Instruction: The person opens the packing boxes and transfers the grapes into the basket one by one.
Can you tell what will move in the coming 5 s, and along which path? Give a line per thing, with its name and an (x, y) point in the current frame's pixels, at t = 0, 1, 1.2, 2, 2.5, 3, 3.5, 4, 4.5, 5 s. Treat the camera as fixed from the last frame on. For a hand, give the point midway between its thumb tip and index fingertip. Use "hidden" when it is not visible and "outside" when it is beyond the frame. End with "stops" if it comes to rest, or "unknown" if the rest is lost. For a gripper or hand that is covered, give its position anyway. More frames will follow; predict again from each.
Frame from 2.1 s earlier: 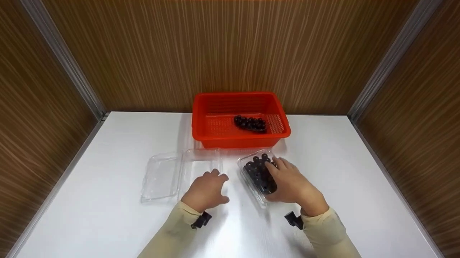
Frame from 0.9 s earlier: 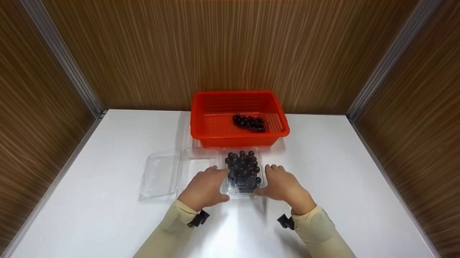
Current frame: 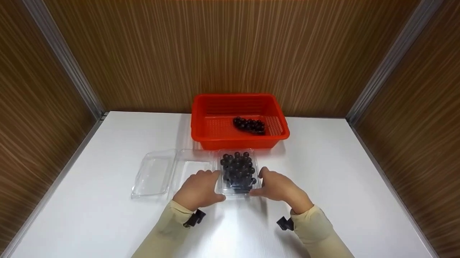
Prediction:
clear plastic clamshell box: (238, 173) (234, 174) (232, 174) stops
left hand: (226, 186) (243, 181) (240, 184) stops

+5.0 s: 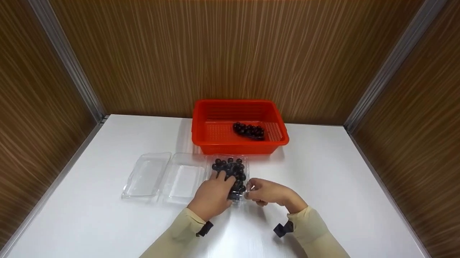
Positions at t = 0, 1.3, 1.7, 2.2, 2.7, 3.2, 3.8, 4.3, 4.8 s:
left hand: (236, 188) (234, 188) (234, 188) (241, 186) (242, 186) (241, 186) (237, 185) (232, 176) (236, 177)

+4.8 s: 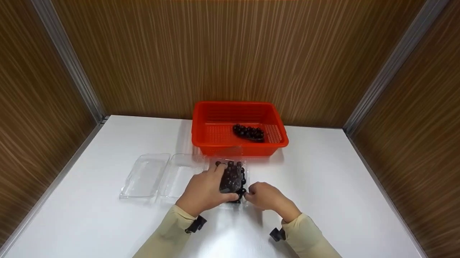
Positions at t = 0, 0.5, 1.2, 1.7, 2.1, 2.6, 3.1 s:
clear plastic clamshell box: (228, 180) (228, 180) (226, 178) (221, 178) (216, 179) stops
left hand: (236, 178) (243, 174) (228, 168) (217, 160) (206, 161) (201, 166) (219, 164)
right hand: (254, 196) (253, 196) (254, 196) (254, 196) (256, 196) (255, 197) (254, 184)

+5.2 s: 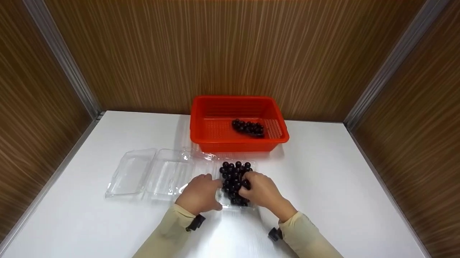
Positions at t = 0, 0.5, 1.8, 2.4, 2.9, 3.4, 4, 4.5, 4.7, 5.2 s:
bunch of dark grapes: (236, 183) (237, 183) (237, 184) (238, 185) (239, 185) (239, 183) (239, 177) (241, 174) (241, 176) (242, 172)
right hand: (248, 186) (249, 187) (251, 188) (250, 188) (252, 187) (254, 184) (255, 176) (256, 172) stops

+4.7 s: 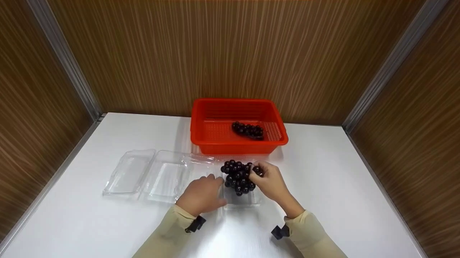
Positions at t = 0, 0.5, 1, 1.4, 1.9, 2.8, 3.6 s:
bunch of dark grapes: (240, 176) (241, 172) (243, 171) (244, 170) (244, 169) (247, 166) (247, 165)
left hand: (226, 194) (227, 189) (228, 183) (229, 182) (231, 179) (232, 171) (229, 155)
right hand: (255, 171) (257, 170) (258, 167) (259, 166) (260, 166) (263, 163) (264, 162)

